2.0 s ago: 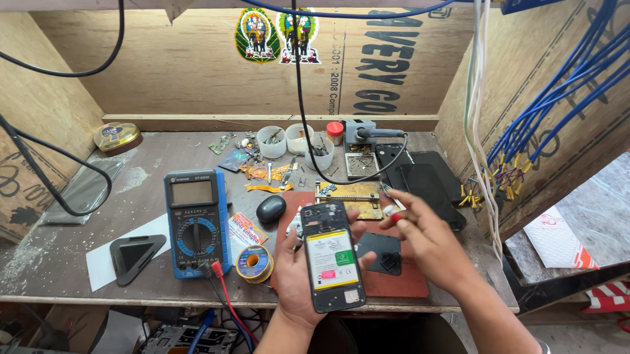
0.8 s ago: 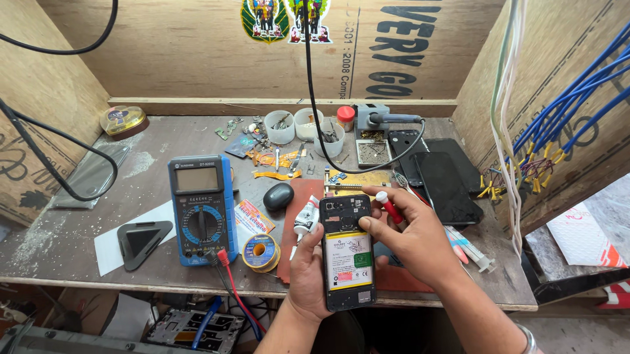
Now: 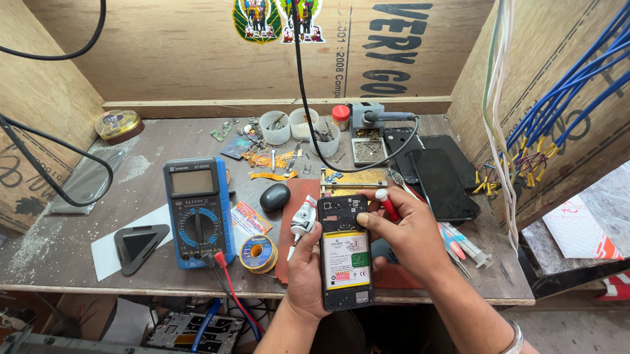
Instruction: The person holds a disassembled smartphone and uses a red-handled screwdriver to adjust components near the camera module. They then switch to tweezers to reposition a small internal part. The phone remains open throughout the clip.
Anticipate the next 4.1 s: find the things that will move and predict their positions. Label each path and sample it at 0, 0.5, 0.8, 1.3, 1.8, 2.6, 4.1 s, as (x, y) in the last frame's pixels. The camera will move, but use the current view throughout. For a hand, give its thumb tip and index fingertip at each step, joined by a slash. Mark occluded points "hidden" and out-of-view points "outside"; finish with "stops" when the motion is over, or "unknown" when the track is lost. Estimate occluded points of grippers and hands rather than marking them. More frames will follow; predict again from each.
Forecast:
open black smartphone with exposed battery: (345, 253) (344, 253) (341, 254) (337, 254) (333, 257) stops
red-handled screwdriver: (389, 207) (386, 211) (383, 208) (380, 211) (412, 191) (397, 194) (384, 192)
left hand: (316, 222)/(359, 208) (311, 222)/(355, 209) (310, 222)/(352, 210) (304, 221)/(347, 205) (301, 222)/(345, 206) (302, 221)/(348, 206) (301, 221)/(342, 206)
right hand: (363, 219)/(359, 198) (364, 214)/(358, 199) (351, 219)/(353, 198) (351, 223)/(352, 197) (417, 203)/(423, 152) (395, 204)/(414, 162) (378, 195)/(404, 170)

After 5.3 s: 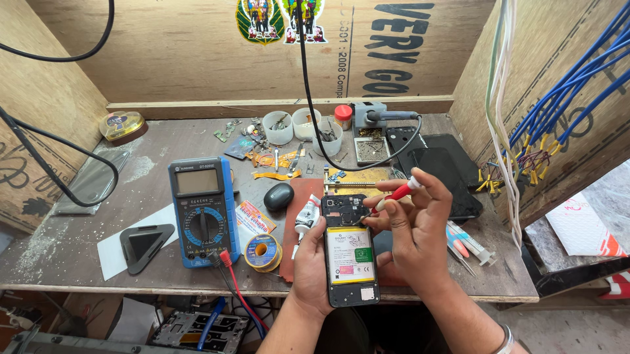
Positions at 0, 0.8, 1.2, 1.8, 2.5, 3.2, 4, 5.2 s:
red-handled screwdriver: (396, 195) (375, 206) (372, 208) (375, 208) (376, 200) (376, 206) hidden hidden
right hand: (388, 204)/(413, 170) (366, 212)/(375, 187) (371, 220)/(379, 185) (372, 219)/(383, 183) (365, 221)/(386, 175) (369, 221)/(390, 176) (367, 226)/(366, 235) (369, 348)/(371, 341)

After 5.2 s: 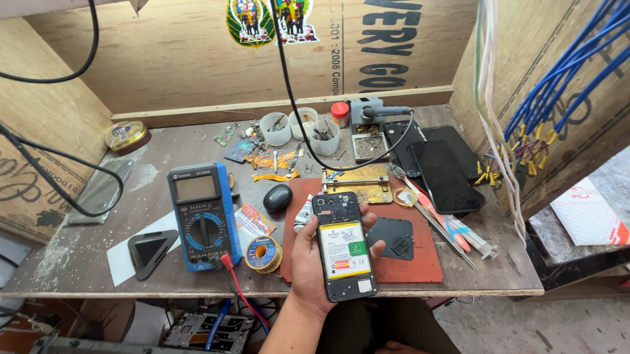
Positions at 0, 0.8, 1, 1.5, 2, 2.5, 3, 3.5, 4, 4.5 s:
open black smartphone with exposed battery: (345, 247) (344, 212) (362, 222) (369, 227) (322, 232) (339, 239) (340, 238) (338, 237) (339, 238) (341, 242)
red-handled screwdriver: hidden (414, 327) (407, 338) (406, 331) (420, 322) (433, 233) (391, 235) (392, 236) (389, 245) (395, 241)
left hand: (312, 216)/(354, 199) (349, 222)/(349, 202) (367, 232)/(360, 206) (369, 244)/(359, 219) (335, 209)/(345, 202) (306, 202)/(334, 177) (308, 198)/(336, 178) (309, 197)/(337, 177) (311, 199)/(338, 180) (316, 201)/(347, 186)
right hand: (376, 347)/(378, 339) (406, 335)/(400, 314) (402, 347)/(395, 323) (399, 338)/(393, 317) (414, 327)/(409, 303) (423, 241)/(427, 224) (363, 231)/(369, 219) (365, 229)/(368, 219) (363, 236)/(363, 222) (368, 231)/(371, 219)

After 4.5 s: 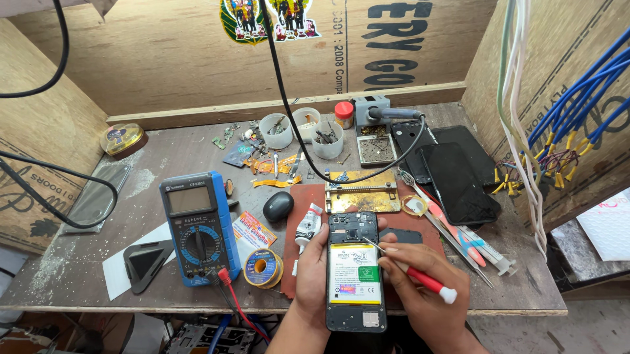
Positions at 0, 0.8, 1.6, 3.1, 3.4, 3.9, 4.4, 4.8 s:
red-handled screwdriver: (417, 276) (423, 192) (384, 204) (386, 197) (388, 197) (389, 201) (411, 192) (434, 204)
right hand: (386, 263)/(390, 249) (401, 216)/(461, 155) (370, 215)/(378, 188) (369, 217)/(388, 168) (371, 218)/(393, 168) (379, 223)/(396, 171) (399, 212)/(428, 158) (421, 221)/(455, 166)

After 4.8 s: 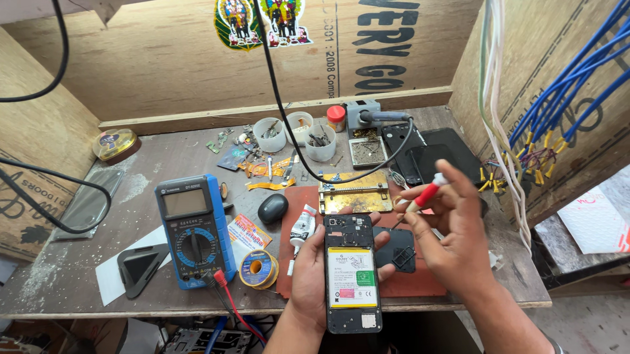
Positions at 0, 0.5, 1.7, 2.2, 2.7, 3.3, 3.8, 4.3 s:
red-handled screwdriver: (422, 199) (412, 201) (388, 206) (387, 202) (390, 198) (391, 195) (391, 199) (427, 208)
left hand: (321, 226)/(352, 205) (328, 225)/(372, 216) (328, 227)/(367, 215) (327, 228)/(371, 214) (325, 226)/(368, 213) (325, 225)/(368, 213) (324, 225)/(365, 213) (324, 227)/(360, 212)
right hand: (412, 216)/(440, 163) (404, 223)/(426, 169) (378, 222)/(387, 189) (386, 213)/(391, 178) (378, 210)/(394, 172) (378, 212)/(397, 169) (382, 218)/(401, 172) (415, 224)/(443, 179)

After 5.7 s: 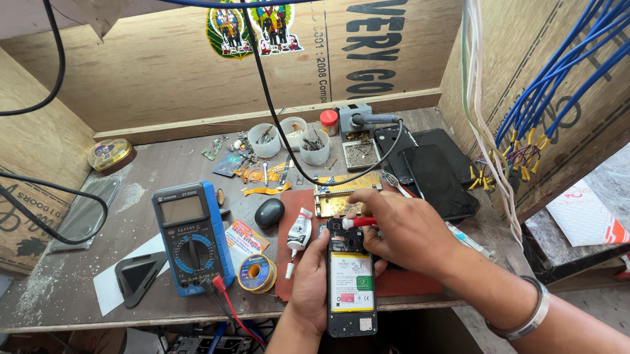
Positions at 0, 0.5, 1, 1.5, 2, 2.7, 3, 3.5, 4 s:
open black smartphone with exposed battery: (351, 278) (320, 273) (321, 275) (343, 278) stops
red-handled screwdriver: (366, 221) (387, 226) (408, 211) (431, 242) (437, 237) (401, 281) (397, 283) (402, 245) (407, 233)
left hand: (325, 228)/(361, 219) (279, 236)/(302, 209) (280, 240)/(303, 211) (304, 233)/(335, 207) (308, 232)/(340, 208) (307, 230)/(339, 207) (308, 230)/(339, 208) (312, 229)/(344, 207) (314, 227)/(348, 206)
right hand: (368, 230)/(359, 193) (385, 247)/(379, 208) (413, 222)/(390, 193) (423, 242)/(419, 244) (431, 235)/(415, 235) (372, 272)/(377, 260) (371, 271)/(375, 259) (378, 250)/(376, 237) (379, 238)/(377, 234)

